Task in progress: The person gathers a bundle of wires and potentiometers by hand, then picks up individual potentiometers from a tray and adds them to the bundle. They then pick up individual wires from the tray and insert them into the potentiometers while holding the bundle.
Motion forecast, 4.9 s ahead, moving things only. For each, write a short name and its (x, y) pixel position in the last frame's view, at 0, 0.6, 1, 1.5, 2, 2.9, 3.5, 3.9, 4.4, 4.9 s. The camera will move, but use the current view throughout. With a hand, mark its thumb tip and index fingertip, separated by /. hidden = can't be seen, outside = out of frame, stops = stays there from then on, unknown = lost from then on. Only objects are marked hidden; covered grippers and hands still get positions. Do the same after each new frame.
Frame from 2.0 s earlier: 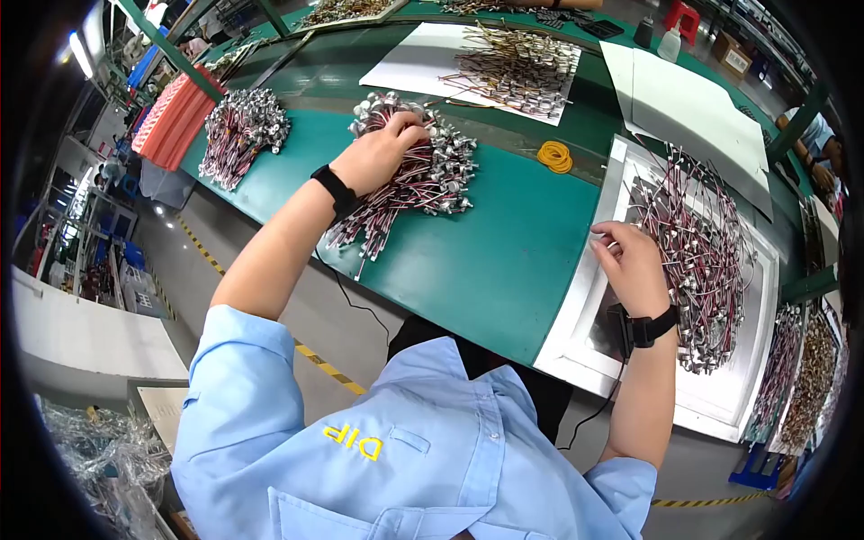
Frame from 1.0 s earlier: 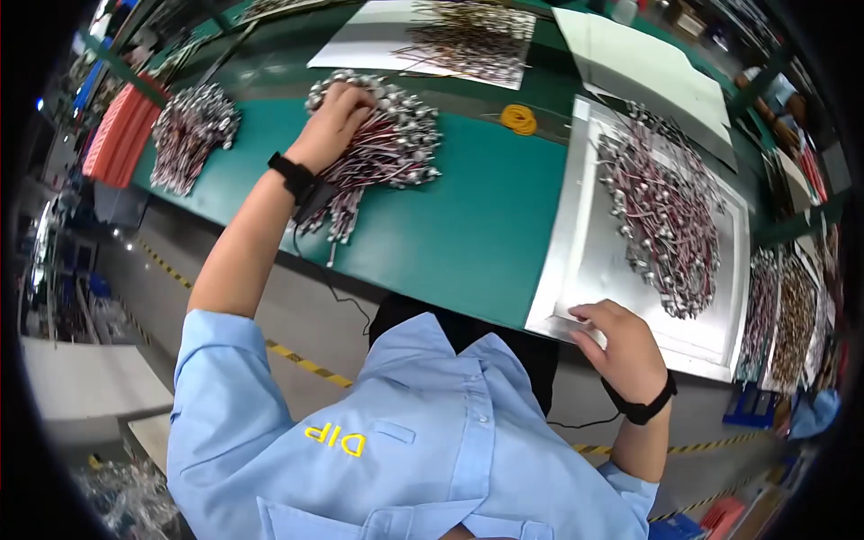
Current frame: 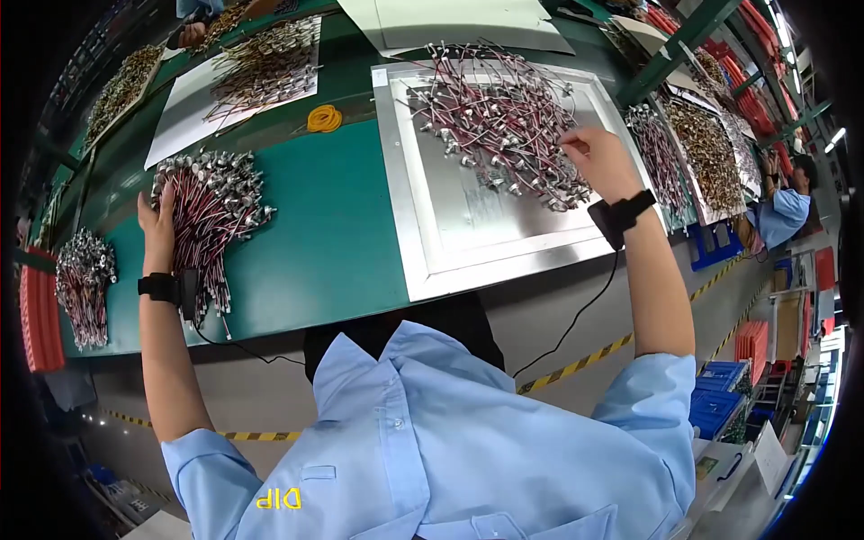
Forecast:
large bundle of red wires with potentiometers: (497, 124) (497, 124) (511, 131) (520, 133) (507, 138) (523, 98) (501, 99) (493, 100) (486, 108) (487, 116)
left hand: (165, 201)/(151, 185) (383, 119)/(373, 90) (473, 82)/(441, 86) (503, 80)/(461, 55) (489, 77)/(463, 64) (483, 17)/(488, 31) (532, 67)/(520, 45) (526, 83)/(518, 56) (497, 61)/(505, 62) (465, 40)/(477, 55)
right hand: (567, 146)/(567, 143) (542, 102)/(551, 114) (580, 108)/(578, 118) (567, 46)/(571, 56) (511, 84)/(532, 75) (550, 45)/(546, 57) (502, 91)/(497, 101) (481, 95)/(481, 94) (512, 35)/(506, 30) (611, 73)/(602, 71)

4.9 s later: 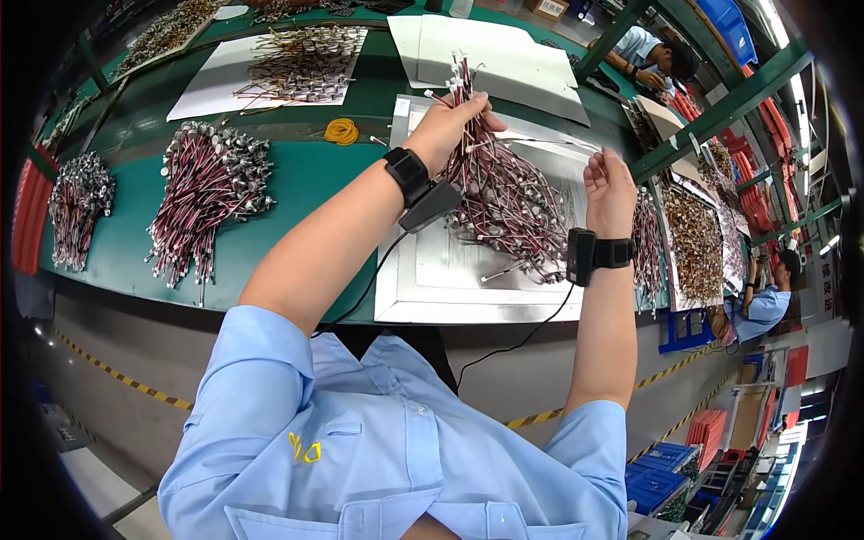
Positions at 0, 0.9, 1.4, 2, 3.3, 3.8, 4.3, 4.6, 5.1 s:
large bundle of red wires with potentiometers: (483, 169) (470, 159) (478, 162) (472, 173) (497, 193) (494, 184) (472, 185) (454, 144) (451, 149)
left hand: (482, 94)/(490, 109) (487, 100)/(492, 105) (497, 122)/(497, 127) (501, 114)/(484, 144) (542, 154)/(533, 170) (538, 150)/(527, 165) (511, 150)/(498, 174) (490, 99)/(477, 127) (491, 104)/(469, 129)
right hand: (611, 152)/(603, 148) (471, 151)/(474, 137) (533, 127)/(531, 115) (509, 238)/(519, 194) (545, 196)/(533, 213) (556, 164)/(543, 175) (495, 175)/(508, 134) (476, 204)/(471, 180) (543, 212)/(540, 197)

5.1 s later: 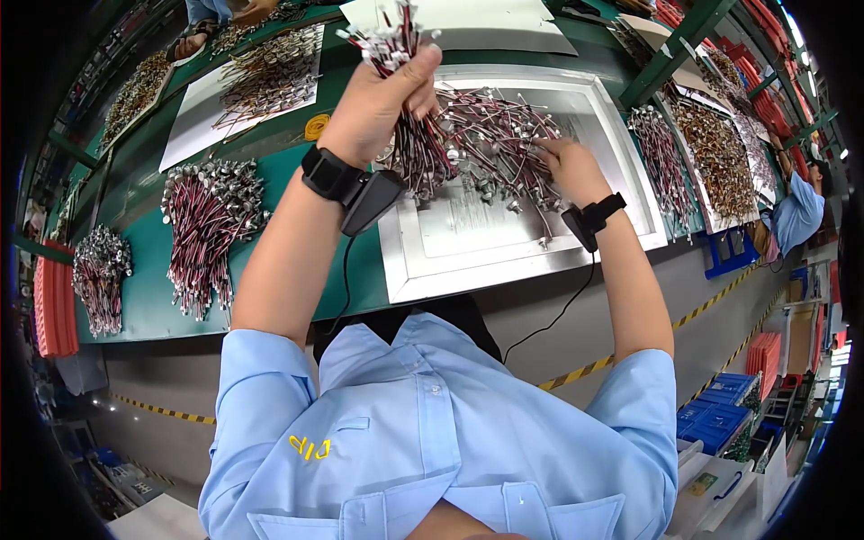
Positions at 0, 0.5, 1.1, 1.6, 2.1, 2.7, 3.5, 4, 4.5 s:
large bundle of red wires with potentiometers: (412, 115) (344, 118) (309, 190) (321, 167) (319, 204) (307, 266) (280, 203) (272, 187) (291, 185)
left hand: (437, 56)/(426, 88) (284, 27)/(314, 66) (346, 182)/(339, 170) (344, 129)/(345, 132) (337, 201)/(332, 188) (319, 262)/(322, 252) (296, 170)/(298, 176) (261, 131)/(272, 159) (262, 132)/(273, 153)
right hand: (545, 154)/(539, 138) (510, 135)/(495, 134) (409, 146)/(423, 138) (397, 113)/(399, 128) (348, 189)/(345, 181) (288, 211)/(299, 201) (486, 115)/(481, 110) (540, 72)/(519, 72) (525, 121)/(519, 124)

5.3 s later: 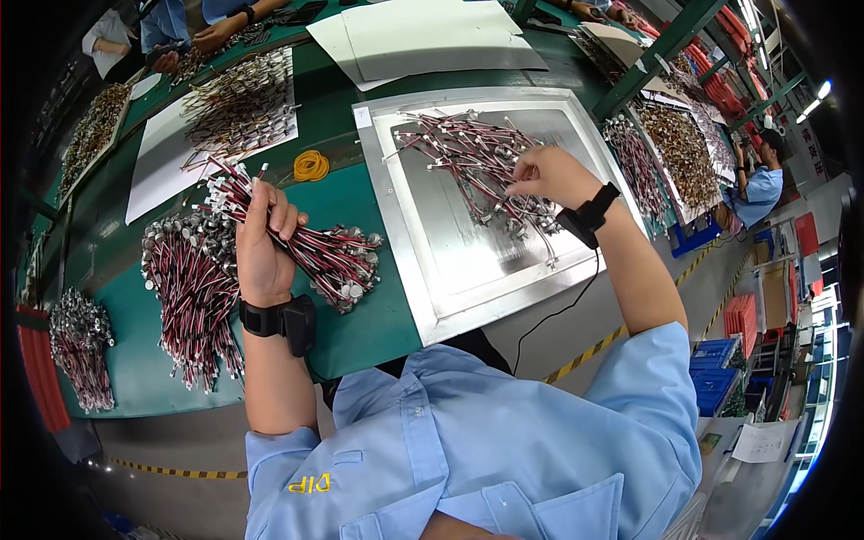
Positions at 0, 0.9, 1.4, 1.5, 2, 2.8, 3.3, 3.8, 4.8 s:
large bundle of red wires with potentiometers: (297, 240) (299, 239) (299, 235) (303, 227) (400, 237) (373, 153) (412, 167) (424, 182) (403, 200)
left hand: (255, 183)/(272, 203) (255, 180)/(271, 206) (258, 180)/(272, 198) (266, 173)/(281, 185) (416, 163)/(444, 178) (365, 80)/(392, 79) (429, 97)/(445, 103) (460, 133)/(472, 134) (408, 117)/(445, 139)
right hand: (516, 192)/(518, 180) (562, 92)/(554, 84) (582, 104)/(572, 99) (577, 106)/(568, 100) (534, 88)/(522, 75) (557, 211)/(548, 191) (499, 205)/(481, 200) (475, 179)/(462, 176) (527, 152)/(524, 154)

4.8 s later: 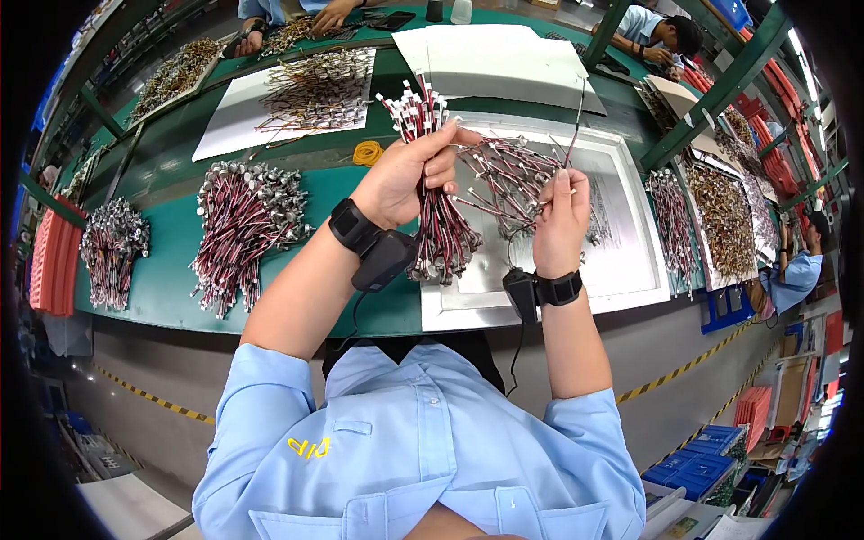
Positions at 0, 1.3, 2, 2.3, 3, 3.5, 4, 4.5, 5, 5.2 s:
large bundle of red wires with potentiometers: (432, 189) (396, 185) (350, 142) (325, 138) (319, 134) (315, 131) (316, 140) (324, 138) (326, 136) (318, 138)
left hand: (449, 121)/(477, 146) (409, 139)/(420, 163) (332, 74)/(355, 89) (304, 74)/(327, 82) unknown
right hand: (553, 173)/(551, 176) (473, 99)/(464, 108) (600, 169)/(604, 173) (556, 156)/(563, 155) (528, 159)/(534, 153) (511, 146)/(508, 142) (510, 136)/(509, 131) (534, 149)/(539, 150) (559, 150)/(561, 151) (528, 123)/(525, 122)

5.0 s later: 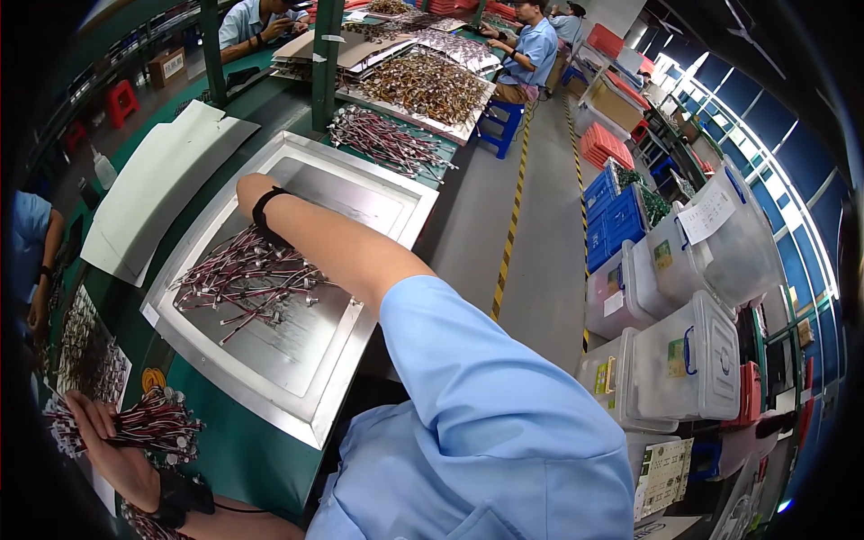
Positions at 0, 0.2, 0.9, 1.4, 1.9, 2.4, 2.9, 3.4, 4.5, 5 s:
large bundle of red wires with potentiometers: (124, 425) (123, 434) (125, 426) (118, 419) (117, 375) (128, 394) (142, 399) (148, 386) (150, 372) (151, 384)
small bunch of red wires with potentiometers: (246, 274) (246, 274) (237, 270) (250, 267) (260, 247) (227, 211) (222, 281) (214, 294) hidden hidden
left hand: (77, 409)/(76, 379) (77, 416)/(78, 391) (78, 403)/(88, 383) (75, 389)/(88, 379) (89, 356)/(100, 340) (106, 353)/(123, 351) (111, 349)/(130, 352) (117, 340)/(134, 341) (149, 338)/(134, 320) (133, 339)/(131, 329)
right hand: (245, 204)/(248, 202) (203, 220)/(202, 221) (281, 356)/(209, 310) (249, 274)/(237, 256) (242, 244)/(236, 235) (194, 195)/(217, 200) (199, 253)/(209, 252) (177, 264)/(189, 260) (129, 361)/(96, 326) (117, 325)/(106, 308)

